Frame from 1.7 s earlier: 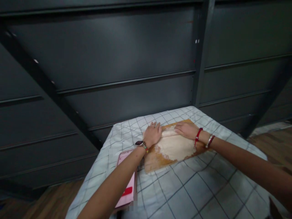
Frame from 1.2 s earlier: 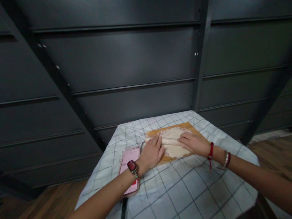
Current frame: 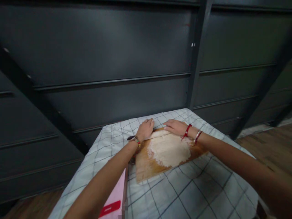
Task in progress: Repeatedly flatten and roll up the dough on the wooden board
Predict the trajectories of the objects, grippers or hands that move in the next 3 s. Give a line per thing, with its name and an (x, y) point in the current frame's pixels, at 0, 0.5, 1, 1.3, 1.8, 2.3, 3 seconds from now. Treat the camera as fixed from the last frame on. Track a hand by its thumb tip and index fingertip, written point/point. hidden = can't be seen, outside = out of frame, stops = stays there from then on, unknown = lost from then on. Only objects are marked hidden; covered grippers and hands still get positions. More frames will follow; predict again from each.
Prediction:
left hand: (153, 123)/(153, 121) (154, 123)/(153, 120) (154, 123)/(152, 120) (154, 124)/(153, 121) (154, 125)/(153, 123) (155, 126)/(153, 125) (156, 130)/(155, 127)
right hand: (164, 128)/(163, 126) (165, 127)/(162, 123) (164, 140)/(160, 136) (165, 144)/(161, 135) (165, 143)/(160, 134) (165, 143)/(159, 134) (169, 126)/(170, 129)

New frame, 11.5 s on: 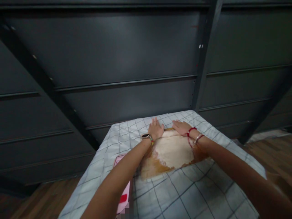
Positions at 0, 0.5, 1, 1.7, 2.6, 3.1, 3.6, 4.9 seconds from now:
wooden rolling pin: (170, 133) (168, 143) (168, 141) (170, 149) (171, 143) (173, 142) stops
right hand: (171, 128)/(171, 124) (178, 144)/(172, 137) (176, 142)/(172, 136) (180, 153)/(175, 146) (170, 145)/(168, 144) (171, 146)/(173, 147) (173, 147)/(172, 145) (172, 135)/(167, 134)

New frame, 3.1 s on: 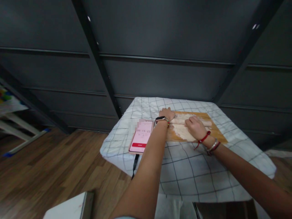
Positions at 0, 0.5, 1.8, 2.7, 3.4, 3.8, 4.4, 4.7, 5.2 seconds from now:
left hand: (173, 112)/(170, 111) (172, 111)/(169, 110) (171, 110)/(169, 110) (171, 110)/(169, 110) (171, 110)/(169, 111) (171, 110)/(169, 110) (170, 110)/(169, 110) (171, 110)/(169, 110) (178, 111)/(177, 111)
right hand: (185, 124)/(187, 125) (187, 125)/(186, 124) (189, 115)/(184, 114) (184, 121)/(184, 123) (185, 122)/(185, 125) (197, 114)/(195, 116) (196, 110)/(191, 113) (197, 112)/(192, 112) (190, 120)/(191, 118)

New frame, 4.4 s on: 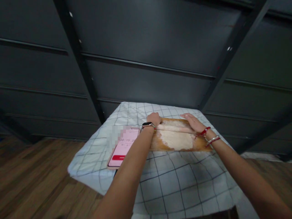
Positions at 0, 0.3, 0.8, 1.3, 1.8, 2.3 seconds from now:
left hand: (159, 118)/(157, 117) (159, 118)/(157, 117) (166, 119)/(166, 118) (166, 118)/(166, 115) (165, 117)/(165, 114) (164, 115)/(164, 113)
right hand: (184, 117)/(178, 121) (184, 119)/(180, 120) (178, 128)/(178, 126) (178, 123)/(179, 124) (181, 117)/(183, 118) (180, 118)/(182, 119)

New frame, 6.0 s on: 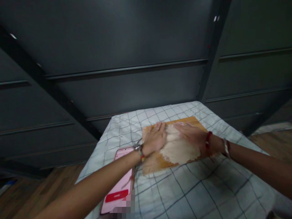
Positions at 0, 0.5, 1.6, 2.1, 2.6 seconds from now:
wooden rolling pin: (171, 137) (172, 134) (175, 133) stops

